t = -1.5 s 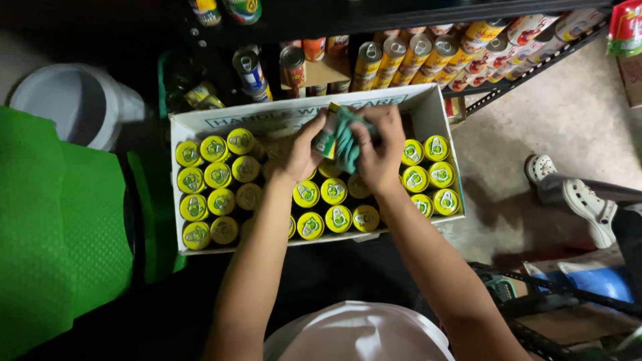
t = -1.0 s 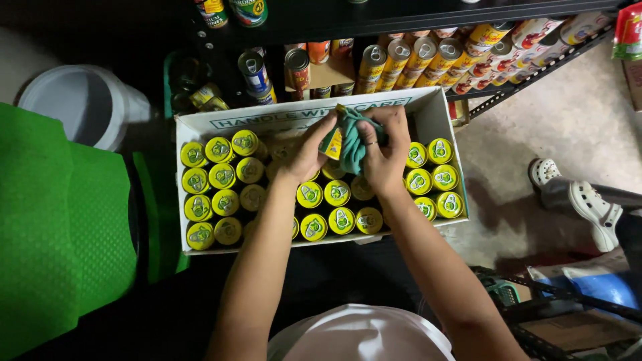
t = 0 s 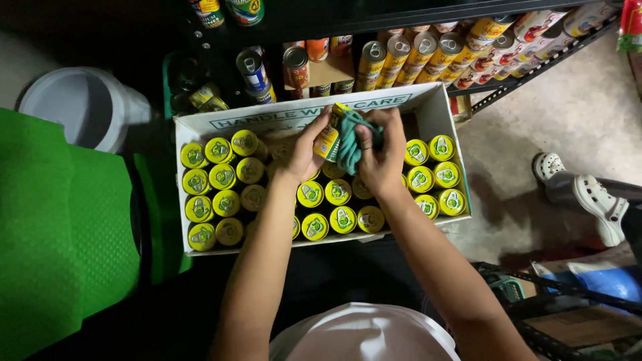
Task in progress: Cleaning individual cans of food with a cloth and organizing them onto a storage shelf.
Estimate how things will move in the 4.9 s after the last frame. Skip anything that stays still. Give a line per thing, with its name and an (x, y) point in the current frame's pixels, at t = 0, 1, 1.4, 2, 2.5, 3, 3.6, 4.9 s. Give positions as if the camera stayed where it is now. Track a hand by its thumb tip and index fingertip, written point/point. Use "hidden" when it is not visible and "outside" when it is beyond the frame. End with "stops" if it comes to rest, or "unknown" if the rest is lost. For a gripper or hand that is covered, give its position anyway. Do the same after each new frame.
teal cloth: (353, 138) (343, 148) (351, 137) (352, 146) (353, 146) (350, 152) (350, 150) (354, 145)
green and yellow sardine can: (331, 133) (327, 108) (322, 108) (320, 104) (321, 106) (321, 107) (322, 107) (334, 126)
left hand: (329, 111)/(339, 107) (315, 99)/(335, 101) (319, 101)/(325, 99) (317, 97)/(321, 94) (323, 104)/(325, 100) (322, 103)/(323, 99) (325, 96)/(321, 93) (346, 134)/(353, 107)
right hand: (358, 125)/(363, 118) (339, 136)/(343, 128) (349, 120)/(356, 115) (343, 129)/(347, 125) (346, 128)/(353, 124) (340, 134)/(344, 132) (346, 133)/(350, 127) (350, 125)/(352, 117)

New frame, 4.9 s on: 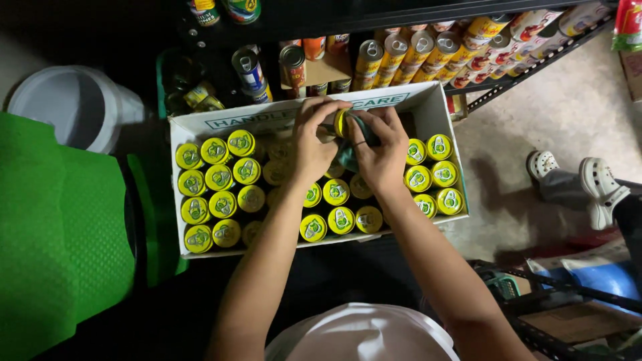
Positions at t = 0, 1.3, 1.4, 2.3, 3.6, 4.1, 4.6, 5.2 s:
teal cloth: (353, 142) (347, 149) (347, 146) (346, 149) (324, 200) stops
green and yellow sardine can: (333, 123) (331, 113) (332, 114) (334, 115) (335, 107) (340, 108) (343, 118) (375, 32)
left hand: (345, 131)/(352, 104) (340, 129)/(344, 96) (341, 127)/(345, 98) (346, 128)/(345, 101) (339, 114)/(319, 84) (349, 124)/(325, 88) (352, 126)/(335, 88) (406, 63)/outside
right hand: (349, 122)/(351, 114) (342, 129)/(344, 128) (340, 129)/(342, 124) (336, 129)/(341, 124) (355, 126)/(355, 103) (346, 129)/(358, 108) (353, 126)/(359, 111) (358, 75)/(405, 20)

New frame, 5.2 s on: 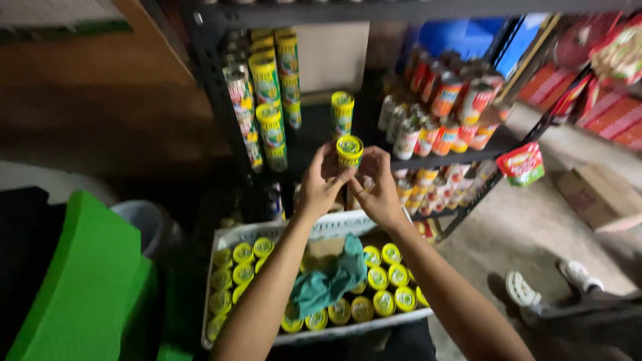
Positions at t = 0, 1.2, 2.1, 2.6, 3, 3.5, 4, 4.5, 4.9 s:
teal cloth: (329, 283) (329, 283) (329, 283) (329, 283) (329, 283) (329, 283) (329, 283) (340, 254) (355, 235)
green and yellow sardine can: (349, 153) (337, 94) (307, 79) (297, 73) (296, 73) (294, 71) hidden hidden hidden
green and yellow sardine can: (342, 106) (342, 106) (303, 116) (296, 108) (294, 109) (289, 107) (289, 107) hidden hidden
green and yellow sardine can: (342, 128) (342, 128) (304, 139) (297, 132) (296, 132) (292, 131) (292, 131) hidden hidden
left hand: (366, 167)/(346, 141) (338, 117)/(323, 87) (323, 144)/(300, 140) (324, 140)/(300, 136) (322, 138)/(301, 137) (332, 143)/(314, 137) (305, 181)/(314, 175) (300, 242)/(292, 243) (301, 246)/(295, 245)
right hand: (346, 176)/(362, 151) (344, 130)/(349, 91) (311, 148)/(315, 129) (299, 144)/(308, 124) (306, 146)/(310, 124) (309, 147)/(323, 125) (319, 266)/(322, 238) (340, 259)/(343, 245) (355, 226)/(354, 220)

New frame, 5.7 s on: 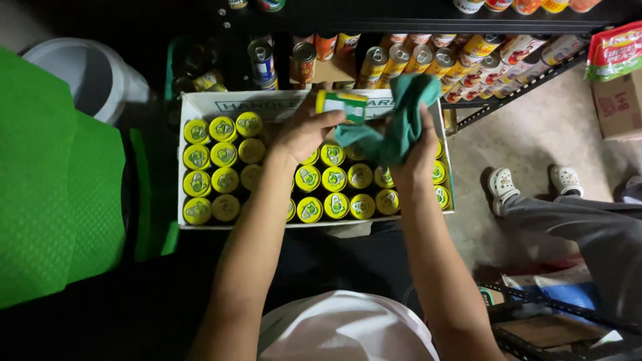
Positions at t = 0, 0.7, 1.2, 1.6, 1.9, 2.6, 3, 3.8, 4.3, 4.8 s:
teal cloth: (399, 122) (366, 101) (346, 115) (363, 106) (347, 117) (384, 111) (392, 105) (353, 119) (361, 117) (364, 119)
green and yellow sardine can: (341, 107) (339, 136) (334, 114) (339, 129) (341, 113) (344, 126) (345, 129) (337, 120) (339, 119) (345, 120)
left hand: (348, 116)/(342, 91) (338, 115)/(347, 100) (324, 101)/(341, 89) (332, 114)/(342, 107) (323, 100)/(344, 107) (343, 106)/(352, 107) (338, 103)/(351, 105) (328, 97)/(333, 87) (340, 115)/(344, 95) (345, 106)/(357, 93)
right hand: (425, 104)/(406, 108) (356, 126)/(365, 115) (341, 141)/(339, 126) (355, 128)/(361, 108) (343, 141)/(349, 130) (367, 123)/(374, 115) (373, 114)/(378, 113) (331, 140)/(350, 124) (346, 137)/(357, 123) (344, 134)/(360, 125)

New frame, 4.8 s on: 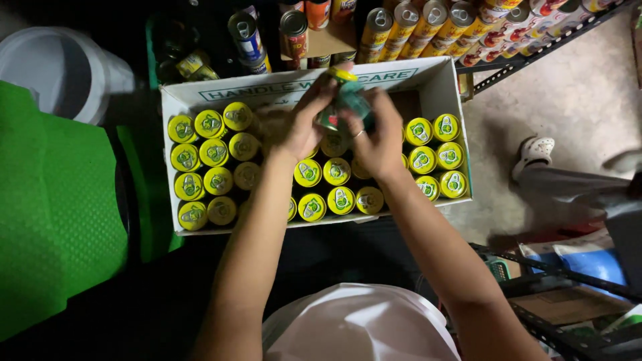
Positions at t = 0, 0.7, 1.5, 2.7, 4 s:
teal cloth: (353, 104) (367, 98) (346, 107) (356, 104) (351, 105)
green and yellow sardine can: (337, 97) (335, 104) (315, 74) (319, 80) (331, 95)
left hand: (335, 81)/(349, 64) (332, 64)/(352, 66) (297, 69)/(330, 62) (327, 77)/(321, 63) (341, 112)/(344, 76)
right hand: (336, 113)/(354, 103) (357, 103)/(360, 99) (343, 120)/(347, 96) (351, 107)/(353, 98) (346, 120)/(349, 99)

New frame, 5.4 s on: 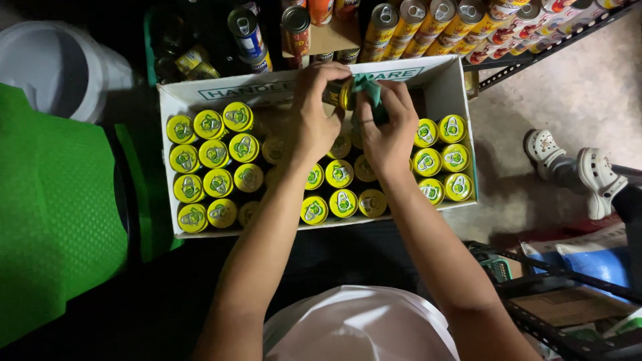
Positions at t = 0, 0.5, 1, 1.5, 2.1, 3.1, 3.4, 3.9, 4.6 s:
teal cloth: (367, 98) (361, 98) (367, 111) (347, 164) stops
green and yellow sardine can: (338, 93) (336, 95) (333, 69) (324, 68) (360, 78) (362, 57) (385, 0) outside outside
left hand: (342, 109)/(346, 77) (340, 108)/(348, 81) (350, 86)/(324, 50) (332, 72)/(310, 52) (345, 93)/(346, 76) (342, 72)/(333, 39) (364, 26)/outside (352, 4)/outside (346, 31)/outside
right hand: (362, 101)/(367, 91) (357, 108)/(357, 91) (362, 111)/(363, 104) (364, 146)/(353, 133) (348, 104)/(361, 75) (352, 89)/(374, 49) (365, 39)/outside (366, 23)/outside outside

